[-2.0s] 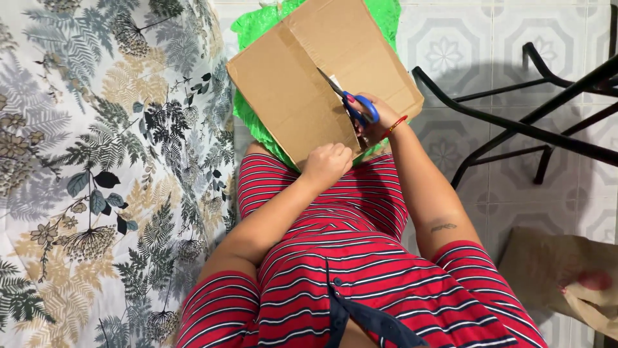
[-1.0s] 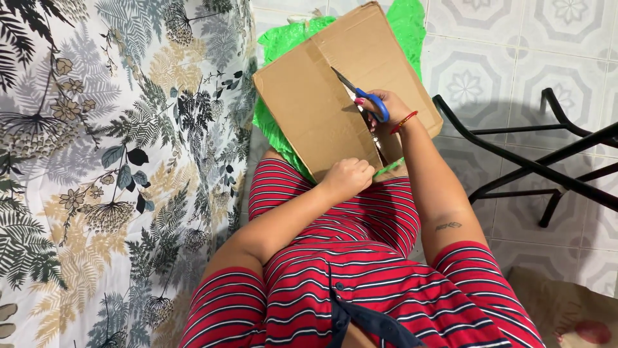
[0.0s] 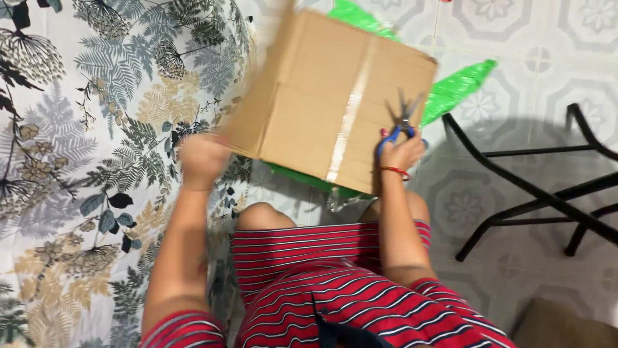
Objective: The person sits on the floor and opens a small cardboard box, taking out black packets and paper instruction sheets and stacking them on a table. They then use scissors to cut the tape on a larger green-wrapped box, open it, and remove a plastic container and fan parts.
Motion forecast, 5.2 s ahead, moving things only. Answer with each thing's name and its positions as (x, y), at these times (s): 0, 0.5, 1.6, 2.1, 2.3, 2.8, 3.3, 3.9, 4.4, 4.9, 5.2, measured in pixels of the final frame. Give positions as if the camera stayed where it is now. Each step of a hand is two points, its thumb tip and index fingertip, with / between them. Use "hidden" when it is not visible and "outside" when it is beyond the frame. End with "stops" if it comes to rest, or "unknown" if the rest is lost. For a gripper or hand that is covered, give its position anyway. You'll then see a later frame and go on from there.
blue-handled scissors: (403, 126) (395, 163) (408, 217) (425, 195) (425, 195) (431, 192) (417, 173) (421, 168) (419, 223) outside outside
large cardboard box: (338, 106) (331, 112) (339, 113) (343, 118) (341, 117) (336, 118) (337, 119) (348, 119) (342, 139) (346, 143) (347, 141)
green plastic wrapping: (454, 87) (451, 113) (443, 127) stops
left hand: (232, 150)/(228, 154) (277, 120)/(271, 123) (367, 119)/(357, 120) (368, 132)/(353, 134) (371, 131)/(357, 129) (389, 139)/(379, 132) (389, 139)/(378, 133) (400, 153)/(392, 145) (344, 248)/(364, 240) (395, 167)/(410, 154) (462, 164)/(488, 152)
right hand: (382, 130)/(419, 127) (376, 156)/(401, 162) (396, 226)/(411, 210) (424, 211)/(432, 191) (423, 215)/(432, 193) (428, 209)/(437, 188) (418, 189)/(427, 168) (418, 184)/(430, 172) (414, 241)/(432, 224) outside outside

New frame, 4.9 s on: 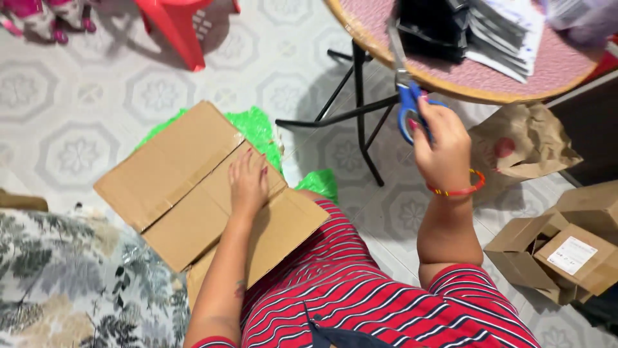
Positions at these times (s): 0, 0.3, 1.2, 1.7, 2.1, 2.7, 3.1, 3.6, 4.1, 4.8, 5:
blue-handled scissors: (406, 89) (370, 31) hidden hidden hidden hidden hidden hidden hidden hidden hidden
large cardboard box: (208, 193) (207, 191) (206, 179) (197, 188) (208, 182) (217, 182) (212, 181) (211, 180) (213, 180) (220, 185) (220, 185)
translucent plastic container: hidden hidden (122, 201) (122, 201) (122, 201) (122, 201) (122, 201) (122, 201) (122, 201) (123, 174) (136, 174)
left hand: (264, 172)/(262, 156) (280, 133)/(279, 115) (229, 202)/(221, 202) (139, 260)/(131, 240) (128, 288)/(105, 275) (180, 242)/(165, 243) (239, 248)/(221, 240) (252, 251)/(214, 231) (253, 252)/(221, 237) (207, 215)/(188, 225) (191, 214)/(194, 222)
right hand: (412, 123)/(417, 98) (376, 48)/(384, 42) (239, 207)/(234, 197) (241, 178)/(227, 168) (317, 127)/(309, 107) (298, 151)/(303, 138) (274, 155)/(265, 150) (211, 117)/(195, 89) (174, 115)/(199, 110) (256, 146)/(260, 143) (254, 146)/(262, 143)

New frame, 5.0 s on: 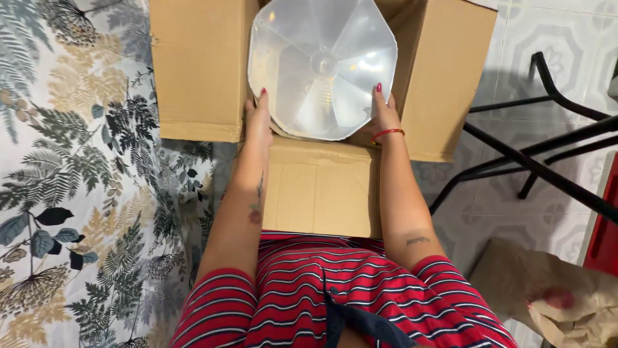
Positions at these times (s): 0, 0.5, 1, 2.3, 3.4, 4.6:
large cardboard box: (323, 106) (323, 106) (323, 106) (323, 106) (333, 105) (317, 42)
translucent plastic container: (323, 66) (336, 69) (330, 67) hidden (351, 61) (386, 96)
left hand: (266, 88)/(259, 93) (266, 82)/(248, 77) (257, 95)/(258, 89) (253, 72)/(274, 64) (240, 63)/(240, 62) (285, 85)/(289, 75)
right hand: (376, 87)/(381, 88) (370, 96)/(384, 82) (368, 98)/(386, 85) (431, 35)/(423, 25) (403, 68)/(417, 52) (303, 94)/(317, 70)

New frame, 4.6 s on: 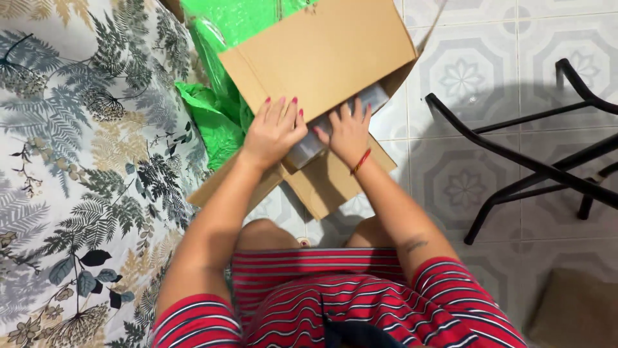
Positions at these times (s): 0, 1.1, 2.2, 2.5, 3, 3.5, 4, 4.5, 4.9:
large cardboard box: (319, 82) (310, 126) (315, 113) (329, 133) (317, 133) (342, 146) (353, 148) (360, 119) (312, 99)
green plastic wrapping: (227, 58) (240, 82) (249, 50) (272, 70) (255, 71) (293, 86) (305, 82) (293, 76) (252, 76)
translucent plastic container: (333, 124) (332, 154) (357, 167) (356, 171) (358, 168) (374, 201) (390, 217) (391, 208) (395, 188)
left hand: (294, 124)/(296, 114) (281, 153)/(286, 146) (318, 175)/(312, 173) (301, 160)/(309, 158) (292, 173)/(303, 168) (322, 224)/(317, 225) (347, 190)/(352, 184) (373, 159)/(397, 143) (342, 66)/(348, 49)
right hand: (316, 130)/(326, 106) (366, 113)/(365, 106) (338, 169)/(362, 136) (367, 158)/(390, 131) (395, 142)/(404, 131) (417, 199)/(428, 186) (393, 177)/(419, 166) (384, 179)/(419, 161) (428, 252)/(461, 225)

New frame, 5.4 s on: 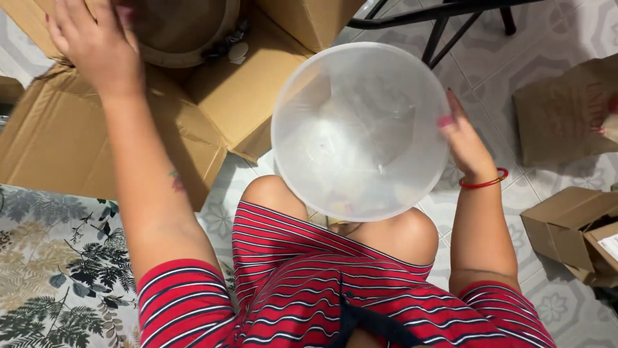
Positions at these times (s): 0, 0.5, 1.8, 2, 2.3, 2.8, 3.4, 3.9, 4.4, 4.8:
large cardboard box: (183, 82) (172, 116) (195, 156) (195, 148) (193, 141) (181, 131) stops
translucent plastic container: (361, 130) (402, 113) stops
bag of black caster wheels: (224, 44) (224, 44) (224, 44) (228, 79) (212, 81) (211, 77) (369, 142) (364, 148) (363, 137) (363, 137)
small cream plastic cup: (238, 52) (238, 52) hidden hidden hidden (294, 107) (388, 126) stops
round cream-rimmed clear lid: (183, 21) (183, 21) (183, 21) (183, 21) (183, 21) (183, 21) (183, 21) (183, 21) (216, 44) (157, 84)
left hand: (116, 24)/(98, 3) (40, 28)/(24, 24) (283, 116)/(255, 89) (276, 122)/(258, 92) (258, 111)/(259, 100) (307, 115)/(313, 103) (336, 99)/(342, 80) (269, 160)/(270, 130) (274, 157)/(271, 138) (255, 132)/(250, 117)
right hand: (439, 118)/(452, 92) (467, 113)/(480, 96) (307, 155)/(299, 150) (303, 157)/(297, 153) (291, 150)/(283, 141) (338, 122)/(328, 95) (371, 154)/(387, 151) (380, 156)/(387, 154) (417, 130)/(423, 126) (443, 117)/(470, 101)

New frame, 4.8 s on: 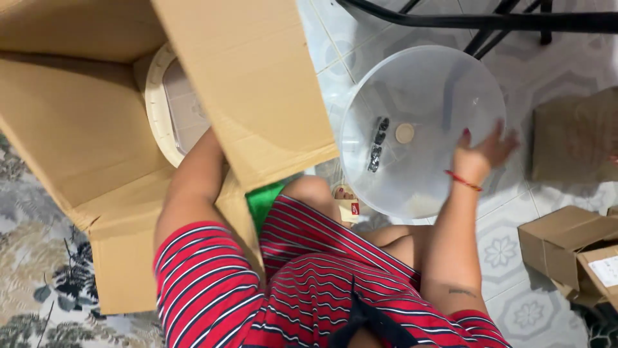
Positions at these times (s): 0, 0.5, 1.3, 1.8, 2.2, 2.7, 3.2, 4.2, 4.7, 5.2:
large cardboard box: (164, 126) (197, 140) (197, 149) (205, 151) (206, 150) (203, 142) (204, 141) (163, 126) (161, 115) (112, 102)
round cream-rimmed clear lid: (179, 106) (196, 117) (200, 127) (205, 125) (204, 118) (199, 115) (46, 126) (403, 129) (407, 127) (385, 101)
left hand: (262, 120)/(258, 103) (212, 116)/(206, 106) (211, 133)/(205, 135) (172, 155)/(167, 165) (171, 152)/(162, 162) (164, 137)/(157, 134) (89, 186)/(41, 183) (304, 152)/(300, 111) (266, 108)/(251, 94) (214, 65)/(178, 29)
right hand: (462, 129)/(493, 117) (272, 176)/(274, 154) (277, 165)/(277, 152) (281, 162)/(281, 149) (283, 166)/(283, 153) (281, 162)/(284, 151) (267, 150)/(261, 139) (463, 147)/(483, 147) (450, 150)/(455, 155) (430, 133)/(422, 136)

